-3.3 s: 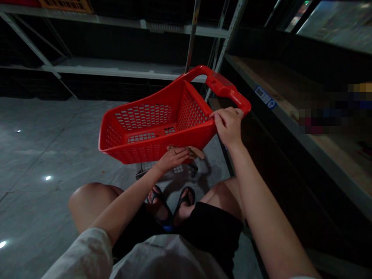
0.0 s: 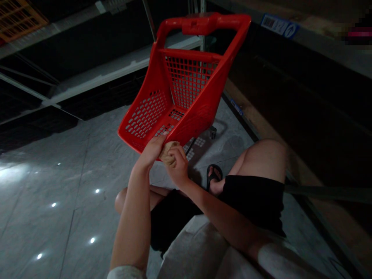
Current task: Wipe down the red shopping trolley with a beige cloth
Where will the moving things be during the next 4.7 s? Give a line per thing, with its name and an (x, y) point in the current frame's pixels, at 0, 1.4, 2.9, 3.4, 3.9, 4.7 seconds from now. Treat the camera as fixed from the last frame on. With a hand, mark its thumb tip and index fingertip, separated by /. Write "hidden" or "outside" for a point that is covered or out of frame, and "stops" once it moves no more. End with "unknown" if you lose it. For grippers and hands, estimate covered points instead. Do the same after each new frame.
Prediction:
red shopping trolley: (180, 99) (180, 98) (175, 78) (171, 78) (165, 81) (155, 79)
beige cloth: (170, 153) (191, 123) (203, 102) (203, 105) (188, 114) (180, 91)
left hand: (168, 132)/(171, 143) (169, 133)/(172, 143) (171, 106)/(169, 119) (163, 115)/(162, 125) (163, 116)/(160, 128) (164, 116)/(166, 120)
right hand: (167, 158)/(166, 158) (192, 128)/(191, 130) (202, 105)/(202, 104) (200, 104)/(202, 101) (186, 109)/(189, 106) (179, 99)/(180, 94)

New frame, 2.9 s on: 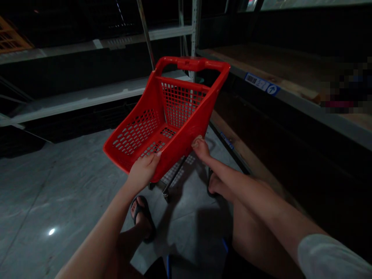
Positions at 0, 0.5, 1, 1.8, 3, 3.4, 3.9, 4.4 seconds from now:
red shopping trolley: (167, 122) (163, 121) (156, 123) (144, 122) (134, 121) (134, 122) (140, 121) (140, 118)
beige cloth: (196, 142) (196, 143) (180, 154) (172, 136) (168, 154) (167, 169) (175, 167) (168, 160)
left hand: (161, 154)/(157, 168) (150, 165)/(148, 172) (150, 164)/(145, 176) (151, 167)/(154, 167) (134, 160)/(137, 159) (136, 158)/(138, 161) (152, 160)/(153, 158) (150, 155)/(148, 157)
right hand: (195, 144)/(195, 145) (192, 142)/(195, 140) (178, 148)/(181, 146) (170, 143)/(172, 139) (164, 160)/(165, 158) (165, 173)/(164, 171) (174, 174)/(170, 174) (168, 166)/(164, 168)

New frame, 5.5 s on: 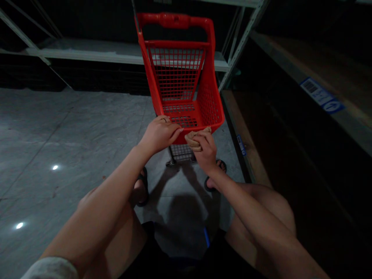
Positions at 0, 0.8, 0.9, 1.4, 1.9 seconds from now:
red shopping trolley: (183, 87) (175, 107) (175, 113) (170, 131) (160, 147)
beige cloth: (196, 139) (204, 169) (194, 173) (212, 190) (181, 203)
left hand: (181, 129)/(178, 130) (193, 142)/(180, 147) (192, 148)/(181, 152) (179, 166)/(166, 172) (171, 163)/(160, 166)
right hand: (192, 142)/(190, 140) (209, 171)/(194, 164) (199, 182)/(183, 173) (216, 191)/(202, 195) (181, 204)/(179, 215)

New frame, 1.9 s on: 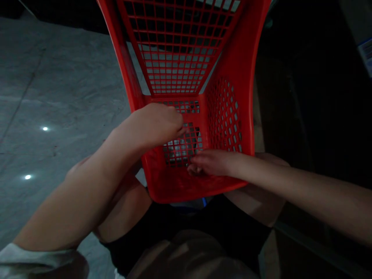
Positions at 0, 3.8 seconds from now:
red shopping trolley: (183, 105) (178, 114)
beige cloth: (194, 167) (202, 158)
left hand: (192, 127)/(176, 130) (193, 169)/(187, 155)
right hand: (193, 168)/(191, 178) (200, 160)/(199, 155)

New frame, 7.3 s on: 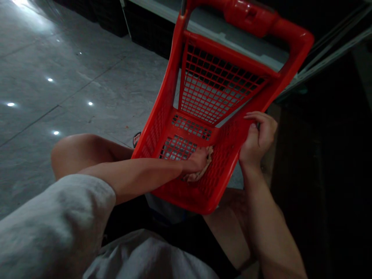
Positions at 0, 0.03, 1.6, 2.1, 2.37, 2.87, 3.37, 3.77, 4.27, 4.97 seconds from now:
red shopping trolley: (201, 120) (201, 120) (200, 121) (199, 123) (196, 128) (195, 128) (198, 128) (197, 123) (199, 128) (202, 133)
beige cloth: hidden hidden hidden (253, 113) (260, 105) (275, 87) (224, 128) (291, 72) (202, 49) (271, 80)
right hand: (253, 125)/(242, 122) (253, 126)/(244, 121) (257, 132)/(262, 119) (266, 127)/(270, 114) (262, 121)/(268, 110) (259, 123)/(265, 115) (259, 124)/(262, 119) (250, 121)/(252, 112) (246, 125)/(235, 114) (245, 112)/(238, 115)

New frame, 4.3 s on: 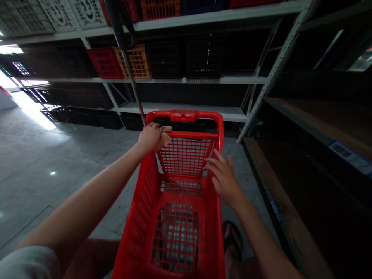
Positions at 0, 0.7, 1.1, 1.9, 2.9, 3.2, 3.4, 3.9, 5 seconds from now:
red shopping trolley: (179, 194) (184, 197) (185, 200) (188, 194) (186, 194) (184, 194) (186, 194) (186, 198) (180, 207)
beige cloth: (165, 136) (217, 139) (171, 141) (202, 143) (216, 141) (203, 179) (203, 178) (196, 155) (189, 183)
left hand: (166, 135)/(167, 133) (215, 141)/(220, 134) (171, 140)/(174, 136) (199, 153)/(205, 148) (211, 146)/(214, 139) (202, 177)/(205, 176) (201, 172)/(204, 171) (192, 160)/(195, 156) (179, 185)/(184, 180)
right hand: (215, 177)/(203, 172) (209, 168)/(206, 171) (210, 167)/(205, 170) (223, 168)/(217, 162) (222, 166)/(218, 146) (224, 166)/(219, 146) (222, 166)/(215, 146) (219, 168)/(214, 146) (209, 179)/(200, 171)

